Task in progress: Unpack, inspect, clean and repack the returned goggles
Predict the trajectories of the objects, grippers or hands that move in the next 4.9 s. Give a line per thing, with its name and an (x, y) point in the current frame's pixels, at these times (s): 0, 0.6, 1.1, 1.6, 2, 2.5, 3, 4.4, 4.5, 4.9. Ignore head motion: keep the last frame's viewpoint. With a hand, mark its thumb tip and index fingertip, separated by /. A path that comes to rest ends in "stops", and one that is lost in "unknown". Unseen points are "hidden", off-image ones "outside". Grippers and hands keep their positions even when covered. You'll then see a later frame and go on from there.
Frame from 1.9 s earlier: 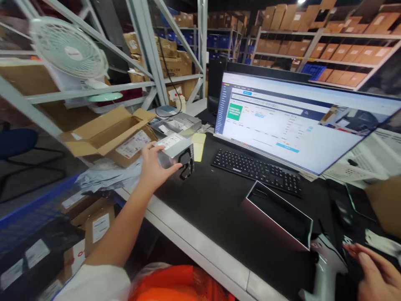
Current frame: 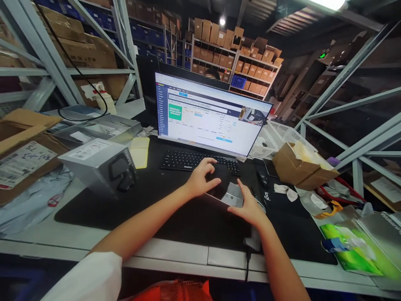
silver inner box tray: (226, 194) (219, 190) (215, 188) (216, 183) (204, 178) stops
black zippered goggles case: (218, 179) (201, 202) (183, 225) (187, 204) (193, 206) (188, 206) (195, 210) (199, 219) (199, 221) (193, 217)
right hand: (230, 208)/(237, 179) (229, 207)/(236, 180) (226, 206)/(233, 181) (229, 203)/(227, 201) (223, 196)/(220, 181) (187, 224)/(194, 198) (216, 210)/(213, 199) (203, 217)/(203, 222) (204, 223)/(206, 225) (216, 227)/(220, 240)

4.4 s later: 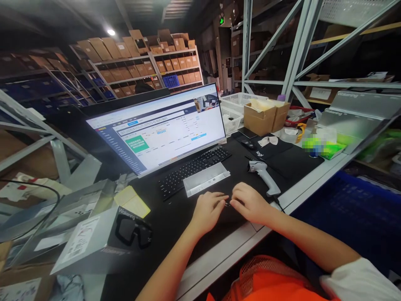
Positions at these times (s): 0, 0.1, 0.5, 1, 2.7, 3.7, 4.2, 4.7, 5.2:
black zippered goggles case: (227, 207) (228, 208) (222, 209) (222, 213) (232, 199) (194, 165) (207, 168) (212, 166) (202, 166)
gray pouch with blue drawstring: hidden hidden (230, 208) (230, 208) hidden (254, 135) (253, 138) (244, 148) (232, 164)
left hand: (223, 200)/(228, 201) (222, 198)/(227, 201) (195, 202)/(199, 217) (195, 207)/(197, 210) (227, 222)/(213, 190) (192, 180)/(182, 183) (205, 179)/(198, 176) (214, 175)/(211, 163) (217, 193)/(224, 182)
right hand: (229, 203)/(231, 207) (233, 206)/(235, 207) (243, 201)/(252, 207) (235, 218)/(246, 222) unknown

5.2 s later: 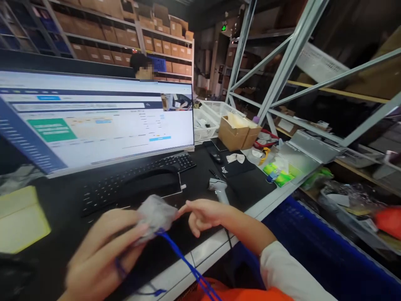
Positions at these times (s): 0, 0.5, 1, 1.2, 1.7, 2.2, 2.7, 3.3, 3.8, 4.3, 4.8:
gray pouch with blue drawstring: (155, 215) (143, 240) (154, 233) (149, 242) (140, 234) (143, 212) (155, 205) (171, 181) (156, 173) hidden hidden
white translucent protective bag: hidden hidden hidden hidden hidden hidden hidden hidden (202, 146) (179, 162) (149, 175)
red-framed goggles: hidden hidden hidden hidden hidden hidden hidden hidden (203, 146) (180, 163) (153, 175)
left hand: (145, 233)/(152, 225) (139, 218)/(136, 214) (147, 221)/(144, 220) (147, 228)/(148, 222) (137, 223)/(128, 231) (122, 227)/(137, 218) (146, 225)/(154, 226) (131, 198)/(138, 195) (137, 183)/(141, 184) (149, 181)/(149, 166) (142, 201)/(143, 180)
right hand: (184, 200)/(175, 220) (150, 213)/(141, 210) (152, 220)/(154, 217) (153, 218)/(145, 222) (150, 225)/(157, 226) (159, 208)/(158, 214) (156, 199)/(161, 201) (185, 158)/(182, 153) (219, 136)/(215, 132) (197, 145)/(194, 145) (177, 169)/(175, 156)

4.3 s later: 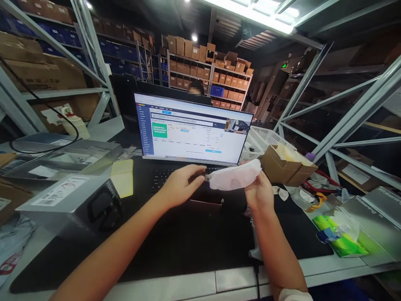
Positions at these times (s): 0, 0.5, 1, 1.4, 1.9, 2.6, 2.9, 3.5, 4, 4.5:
white translucent protective bag: (234, 176) (210, 177) (215, 185) (213, 188) (214, 173) (206, 170) (204, 171) (211, 170) (191, 170) (191, 170)
red-framed goggles: (234, 177) (211, 180) (215, 189) (214, 190) (218, 175) (230, 170) (244, 160) (232, 170) (211, 172) (215, 180)
narrow white temple sleeve: hidden hidden hidden hidden hidden hidden hidden (238, 175) (215, 177) (216, 202)
left hand: (208, 183)/(209, 172) (202, 197)/(202, 181) (203, 206)/(202, 188) (205, 200)/(198, 190) (199, 185)/(197, 171) (185, 170)/(184, 170) (185, 177)/(194, 174) (202, 184)/(203, 178) (185, 180)/(200, 178) (195, 199)/(205, 202)
right hand: (253, 167)/(250, 165) (236, 182)/(237, 171) (239, 187)/(233, 185) (231, 201)/(225, 194) (235, 181)/(233, 177) (247, 168)/(247, 166) (262, 165)/(261, 163) (258, 173)/(255, 170) (238, 178)/(235, 174) (239, 173)/(235, 176)

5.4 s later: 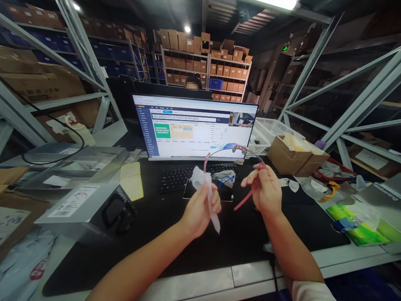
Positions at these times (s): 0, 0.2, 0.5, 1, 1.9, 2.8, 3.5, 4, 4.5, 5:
red-framed goggles: (235, 159) (242, 153) (289, 144) (296, 144) (218, 179) (192, 190) hidden hidden (195, 207) (190, 203)
narrow white temple sleeve: (212, 207) (216, 213) (161, 167) hidden hidden hidden hidden hidden hidden hidden
light gray cleaning cloth: (293, 186) (293, 186) (293, 186) (293, 186) (293, 186) (293, 186) (293, 186) (297, 183) (264, 179) (183, 202)
left hand: (209, 182)/(216, 189) (223, 194)/(227, 206) (171, 166)/(173, 170) (206, 181)/(205, 188) (197, 187)/(198, 162) (175, 188)/(180, 184) unknown
right hand: (262, 168)/(255, 169) (274, 165)/(266, 165) (315, 160)/(304, 159) (325, 158)/(313, 158) (243, 181)/(238, 181) (272, 175)/(266, 173) (299, 191)/(301, 192) (290, 182)/(294, 180) (276, 167)/(274, 168) (198, 225)/(201, 235)

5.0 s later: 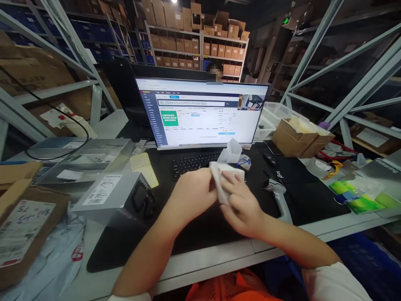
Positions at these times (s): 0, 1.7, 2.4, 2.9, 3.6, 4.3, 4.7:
red-framed goggles: (214, 184) (208, 156) (221, 176) (194, 203) (189, 199) (188, 198) (185, 194)
light gray cleaning cloth: (226, 178) (252, 200) (235, 193) (207, 208) (201, 216) (199, 216) (199, 207)
left hand: (215, 183)/(214, 184) (203, 163)/(204, 154) (223, 184)/(218, 169) (196, 204)/(194, 187) (192, 198)/(192, 186) (189, 196)/(188, 185) (186, 196)/(186, 183)
right hand: (226, 202)/(231, 210) (269, 188)/(265, 186) (239, 178)/(230, 172) (210, 190)/(201, 188) (207, 190)/(196, 191) (207, 193)/(196, 194) (210, 192)/(201, 190)

